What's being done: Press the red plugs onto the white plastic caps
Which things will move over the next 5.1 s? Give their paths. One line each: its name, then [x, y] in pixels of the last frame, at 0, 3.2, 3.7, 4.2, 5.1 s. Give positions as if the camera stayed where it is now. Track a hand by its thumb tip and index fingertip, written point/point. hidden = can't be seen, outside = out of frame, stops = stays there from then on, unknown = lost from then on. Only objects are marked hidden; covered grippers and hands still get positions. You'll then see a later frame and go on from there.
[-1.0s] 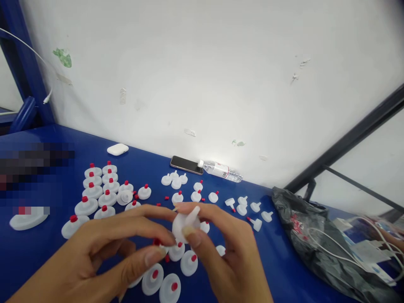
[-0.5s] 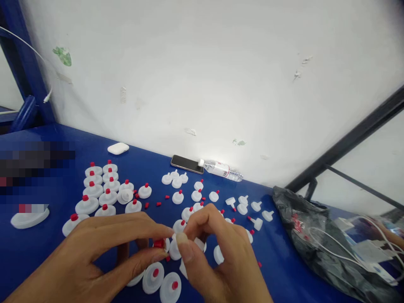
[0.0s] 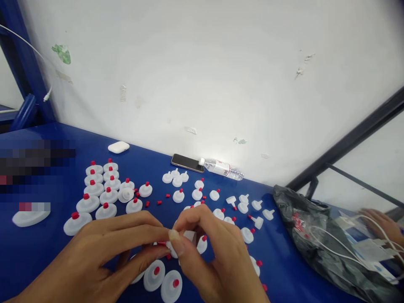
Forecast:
white plastic cap: [181, 244] [170, 244] [176, 236] [181, 230] [218, 227]
small red plug: [162, 244] hidden hidden [166, 226] hidden
right hand: [169, 232]/[165, 238] [176, 217]/[165, 228] unknown

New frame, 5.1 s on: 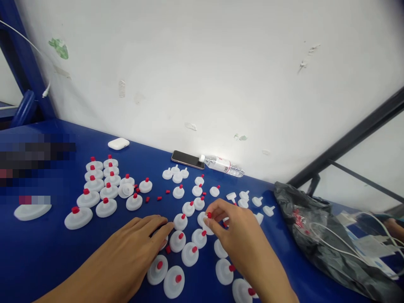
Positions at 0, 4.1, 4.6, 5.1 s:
white plastic cap: [268, 210] [267, 212] [267, 213] [281, 206]
right hand: [208, 219]/[205, 220] [260, 210]/[263, 208] [259, 210]/[263, 208] [275, 202]/[277, 203]

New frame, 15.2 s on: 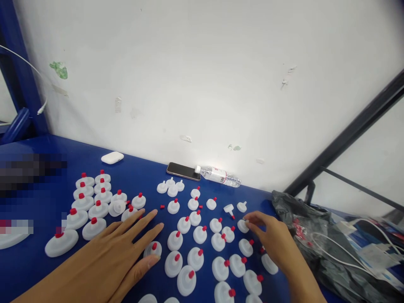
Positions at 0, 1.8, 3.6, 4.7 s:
white plastic cap: [243, 226] [242, 203] [164, 235] [258, 230]
right hand: [249, 221]/[242, 223] [248, 201]/[248, 206] unknown

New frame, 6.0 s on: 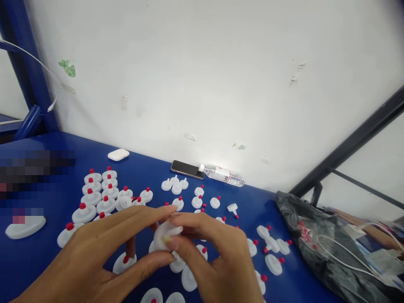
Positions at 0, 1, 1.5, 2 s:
white plastic cap: [165, 236] [203, 217] stops
left hand: [161, 244]/[165, 207] [113, 227]/[143, 220] [109, 230]/[144, 223] unknown
right hand: [166, 232]/[163, 227] [203, 208]/[196, 212] [199, 210]/[192, 213] [202, 210]/[194, 214]

